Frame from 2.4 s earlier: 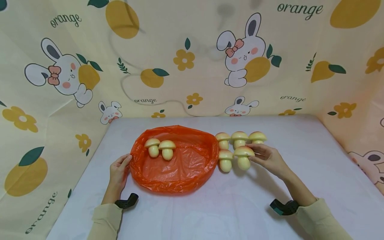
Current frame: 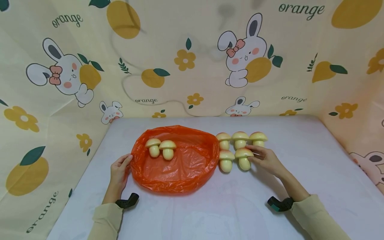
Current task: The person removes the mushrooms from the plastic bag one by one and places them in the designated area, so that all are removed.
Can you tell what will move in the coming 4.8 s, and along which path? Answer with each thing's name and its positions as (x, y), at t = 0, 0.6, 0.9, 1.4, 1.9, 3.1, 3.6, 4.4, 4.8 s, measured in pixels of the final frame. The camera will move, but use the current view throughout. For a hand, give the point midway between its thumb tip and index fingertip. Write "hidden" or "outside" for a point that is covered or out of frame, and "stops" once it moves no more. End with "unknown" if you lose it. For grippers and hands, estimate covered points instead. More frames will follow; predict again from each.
right hand: (250, 152) (250, 152) (249, 152) (251, 148) (244, 146) (213, 150) (204, 150) (187, 153) (181, 150)

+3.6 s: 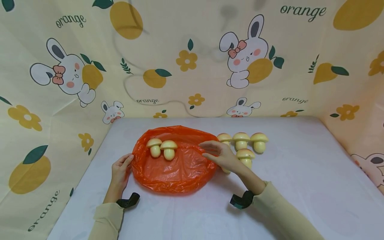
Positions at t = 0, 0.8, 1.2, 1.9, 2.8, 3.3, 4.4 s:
right hand: (205, 150) (188, 153) (182, 150) (174, 144) stops

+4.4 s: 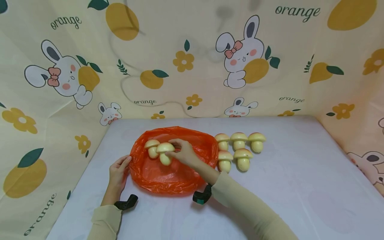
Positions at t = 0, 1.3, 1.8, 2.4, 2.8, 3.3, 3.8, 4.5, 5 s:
cream toy mushroom: (166, 153) (182, 162) (190, 163) (199, 167) (206, 166) (215, 166) (225, 164) (239, 161) (250, 158)
right hand: (170, 147) (188, 156) (196, 157) (205, 162) (211, 161) (221, 160) (232, 159) (246, 156) (258, 154)

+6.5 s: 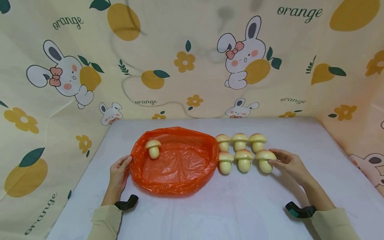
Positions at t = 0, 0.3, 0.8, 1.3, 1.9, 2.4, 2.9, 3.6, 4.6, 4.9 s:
right hand: (272, 156) (271, 156) (269, 154) (270, 154) (274, 149) (268, 147) (259, 149) (239, 154) (215, 155) (207, 158)

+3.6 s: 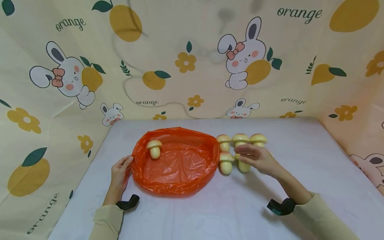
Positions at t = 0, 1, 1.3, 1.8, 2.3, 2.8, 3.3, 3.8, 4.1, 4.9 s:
right hand: (240, 154) (216, 155) (208, 158) (195, 162) (185, 166) (179, 164) (172, 164) (163, 162) (162, 158) (161, 151)

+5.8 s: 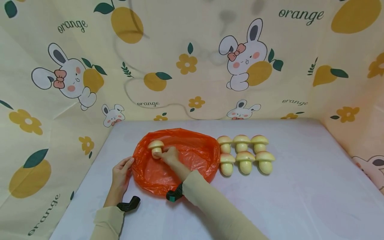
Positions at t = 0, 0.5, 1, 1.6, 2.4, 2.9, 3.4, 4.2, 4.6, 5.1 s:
cream toy mushroom: (156, 149) (157, 149) (156, 148) (157, 150) (162, 150) (167, 149) (175, 149) (184, 157) (190, 163) (197, 170)
right hand: (160, 152) (162, 152) (162, 151) (165, 152) (169, 153) (175, 153) (183, 153) (194, 160) (199, 166) (205, 175)

